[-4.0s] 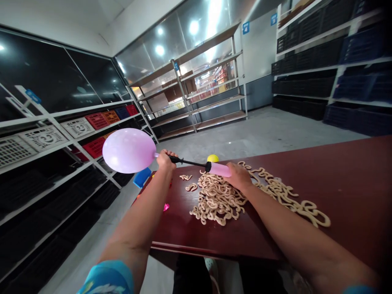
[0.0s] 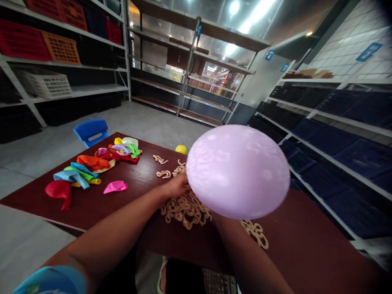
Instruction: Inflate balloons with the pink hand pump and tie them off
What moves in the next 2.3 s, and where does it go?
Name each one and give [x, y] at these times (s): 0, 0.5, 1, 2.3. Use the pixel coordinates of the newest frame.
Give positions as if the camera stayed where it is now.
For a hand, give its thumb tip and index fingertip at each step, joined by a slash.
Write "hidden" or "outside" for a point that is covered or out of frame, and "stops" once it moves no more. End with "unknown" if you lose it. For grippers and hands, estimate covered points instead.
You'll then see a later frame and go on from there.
light purple inflated balloon: [238, 171] [242, 167] [181, 148] [200, 145]
left hand: [193, 181]/[192, 179] [197, 184]/[195, 187] [176, 161]/[176, 162] [191, 170]/[190, 174]

